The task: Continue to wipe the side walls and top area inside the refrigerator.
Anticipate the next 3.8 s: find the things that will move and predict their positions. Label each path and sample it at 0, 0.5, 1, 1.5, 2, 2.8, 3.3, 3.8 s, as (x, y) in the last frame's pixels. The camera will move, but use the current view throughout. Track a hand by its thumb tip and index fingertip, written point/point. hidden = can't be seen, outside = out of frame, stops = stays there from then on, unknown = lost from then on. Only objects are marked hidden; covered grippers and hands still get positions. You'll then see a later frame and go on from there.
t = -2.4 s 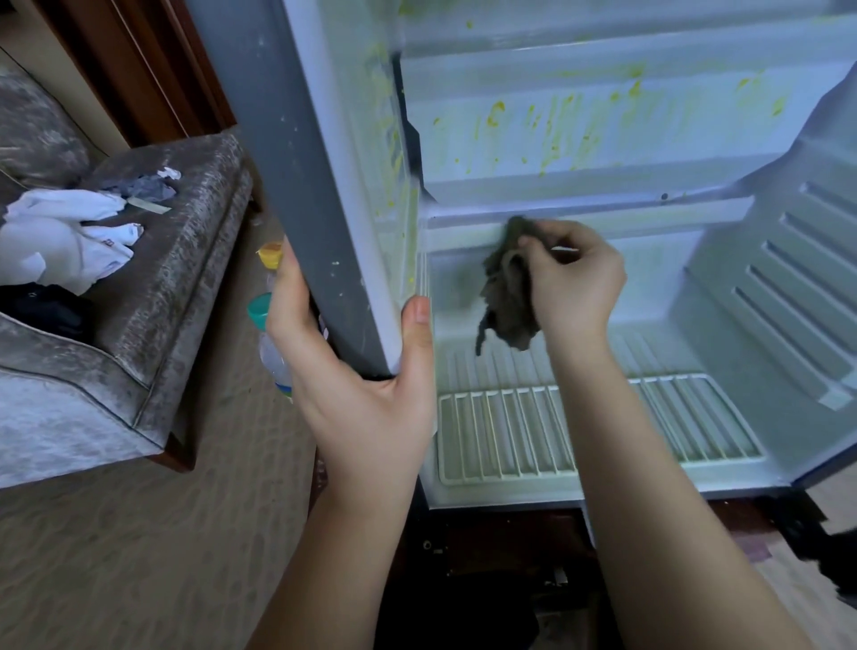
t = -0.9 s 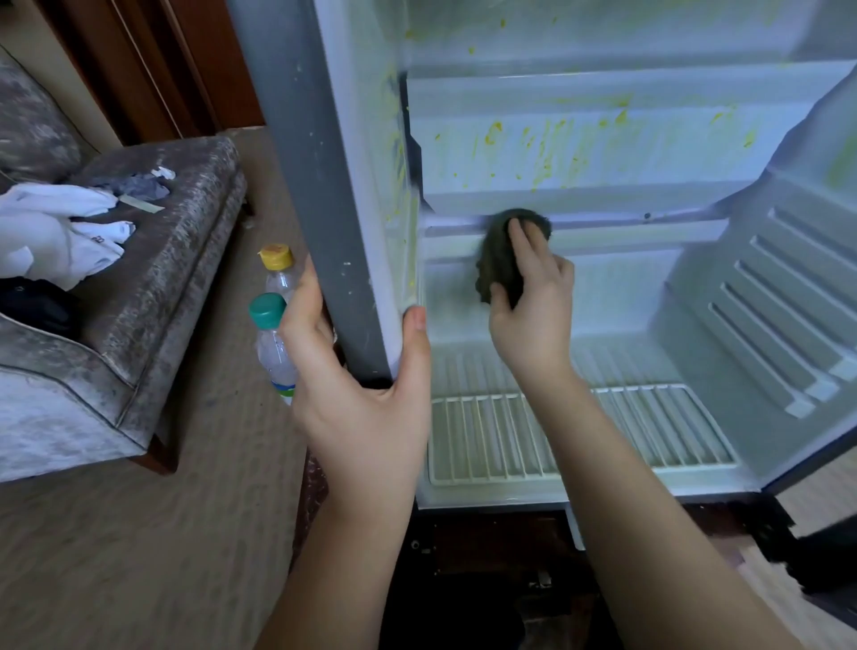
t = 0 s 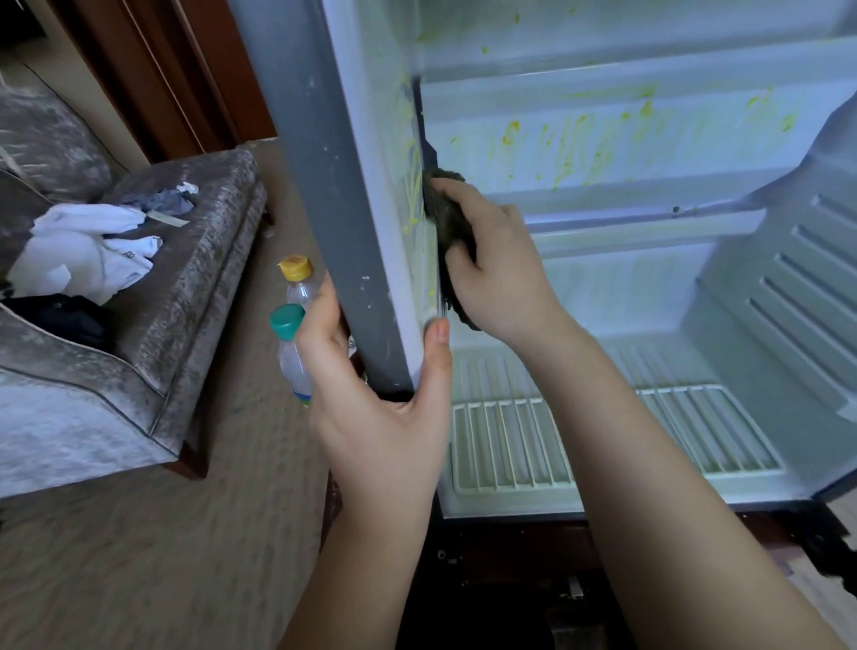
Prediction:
dark olive cleaning cloth: (447, 235) (462, 306) (458, 261) (462, 347) (473, 363) (456, 473) (455, 485) (417, 339)
left hand: (441, 325)/(343, 278) (406, 321)/(341, 276) (381, 325)/(344, 280) (381, 320)/(345, 275) (377, 327)/(342, 278) (372, 321)/(342, 278) (376, 329)/(355, 289) outside
right hand: (467, 248)/(436, 184) (477, 312)/(436, 263) (474, 246)/(434, 200) (480, 330)/(435, 294) (479, 337)/(466, 295) (447, 428)/(443, 419) (438, 441)/(440, 420) (402, 393)/(425, 269)

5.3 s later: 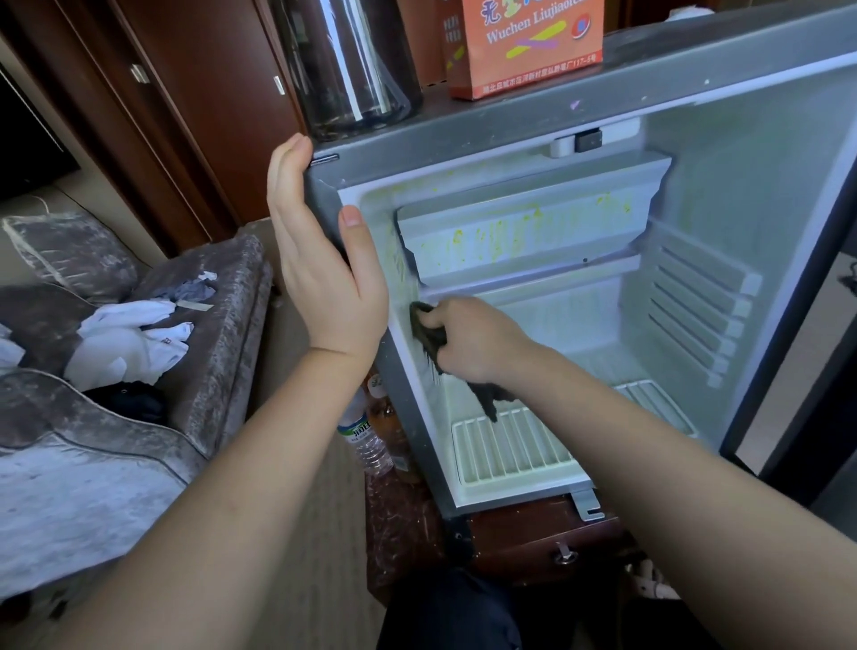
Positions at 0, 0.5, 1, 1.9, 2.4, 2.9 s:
dark olive cleaning cloth: (437, 346) (440, 355) (441, 332) (432, 315) (430, 378) (434, 391)
right hand: (446, 349)/(416, 330) (449, 352)/(409, 317) (445, 310)/(421, 304) (444, 309)/(410, 277) (443, 405)/(412, 335) (449, 402)/(413, 336)

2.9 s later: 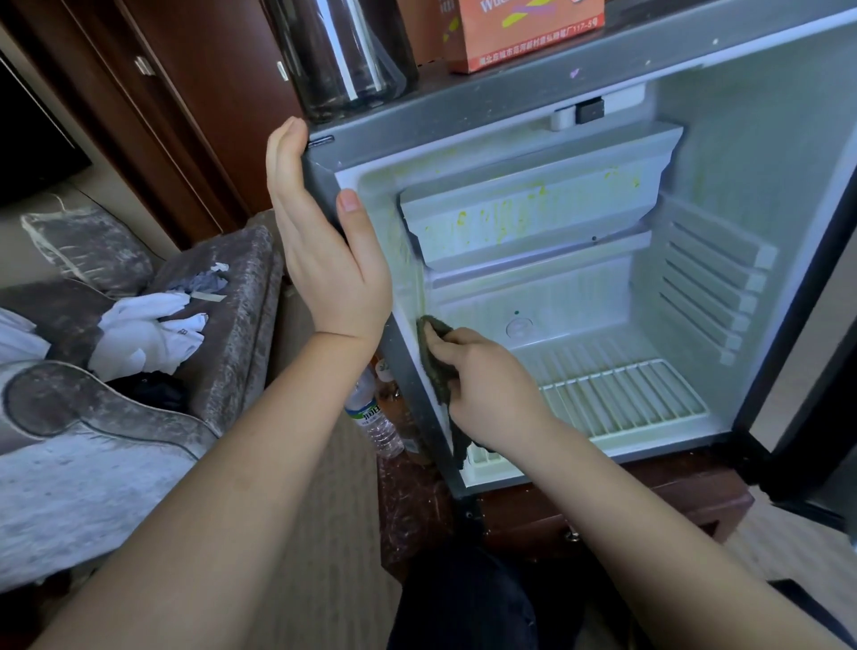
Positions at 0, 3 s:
dark olive cleaning cloth: (439, 373) (419, 313)
right hand: (455, 384)/(417, 319) (438, 350)/(414, 306)

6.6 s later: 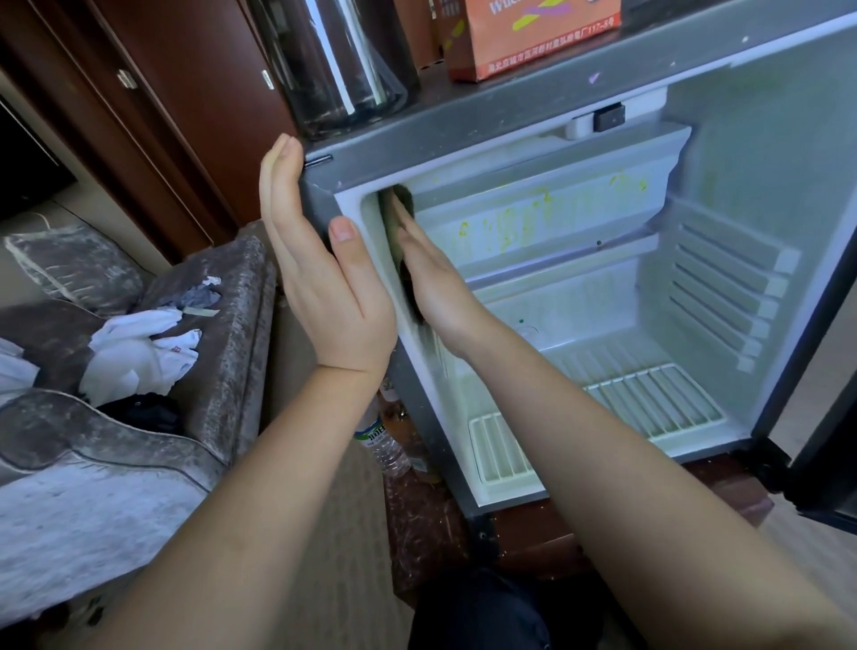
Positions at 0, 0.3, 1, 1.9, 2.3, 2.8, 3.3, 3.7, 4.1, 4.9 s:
dark olive cleaning cloth: (400, 252) (418, 311) (431, 350) (443, 414) (422, 371) (471, 497) (509, 404) (640, 358) (660, 347) (663, 292)
right hand: (400, 236)/(390, 205) (421, 321)/(416, 284) (426, 371)/(424, 331) (413, 408)/(451, 392) (383, 371)/(433, 347) (458, 495)/(483, 480) (479, 363)/(505, 352) (636, 325)/(635, 326) (676, 310)/(666, 304) (766, 314)/(742, 303)

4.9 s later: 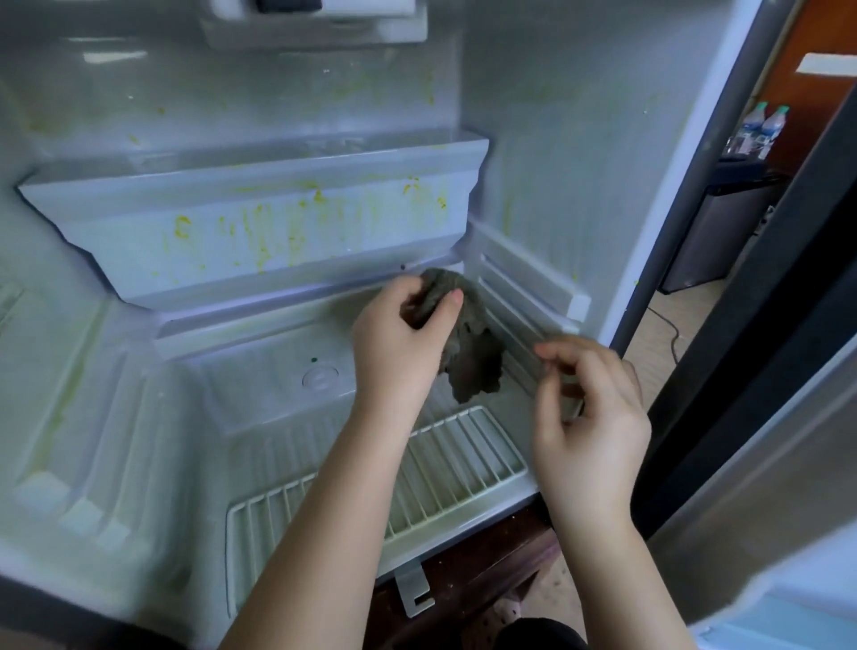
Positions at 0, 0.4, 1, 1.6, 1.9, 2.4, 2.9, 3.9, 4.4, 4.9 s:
dark olive cleaning cloth: (462, 335) (490, 211) (569, 327) (496, 254) (579, 311) (677, 212) (649, 229) (500, 264) (493, 229) (533, 274)
left hand: (455, 289)/(443, 299) (488, 204)/(477, 180) (566, 318)/(567, 295) (495, 251)/(491, 226) (587, 313)/(579, 281) (693, 186)/(663, 197) (662, 197)/(652, 181) (489, 213)/(486, 191) (497, 237)/(488, 212) (527, 261)/(531, 243)
right hand: (561, 369)/(540, 354) (570, 362)/(547, 346) (594, 382)/(631, 323) (593, 397)/(637, 315) (596, 409)/(639, 315) (581, 398)/(660, 314) (581, 416)/(643, 312) (566, 404)/(626, 312) (580, 390)/(628, 316) (578, 387)/(629, 316)

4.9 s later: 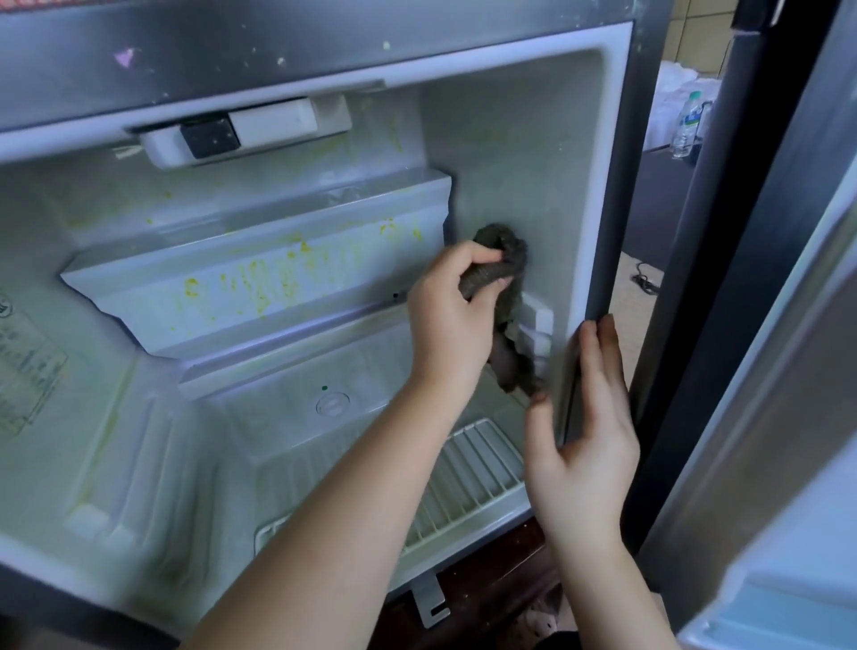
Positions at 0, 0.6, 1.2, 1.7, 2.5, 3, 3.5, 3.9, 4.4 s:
dark olive cleaning cloth: (502, 292) (536, 240) (504, 137) (501, 164) (482, 218) (476, 258) (526, 316) (489, 416) outside
left hand: (496, 280)/(496, 265) (526, 236)/(528, 209) (504, 181)/(492, 113) (505, 169)/(482, 101) (482, 204)/(472, 179) (482, 274)/(466, 223) (510, 319)/(528, 294) (466, 366)/(496, 352) (261, 476)/(319, 406)
right hand: (549, 394)/(589, 324) (548, 397)/(590, 323) (552, 395)/(585, 325) (552, 396)/(586, 323) (553, 393)/(589, 323) (551, 391)/(594, 322) (553, 393)/(594, 322) (538, 423)/(558, 349) (363, 570)/(367, 531)

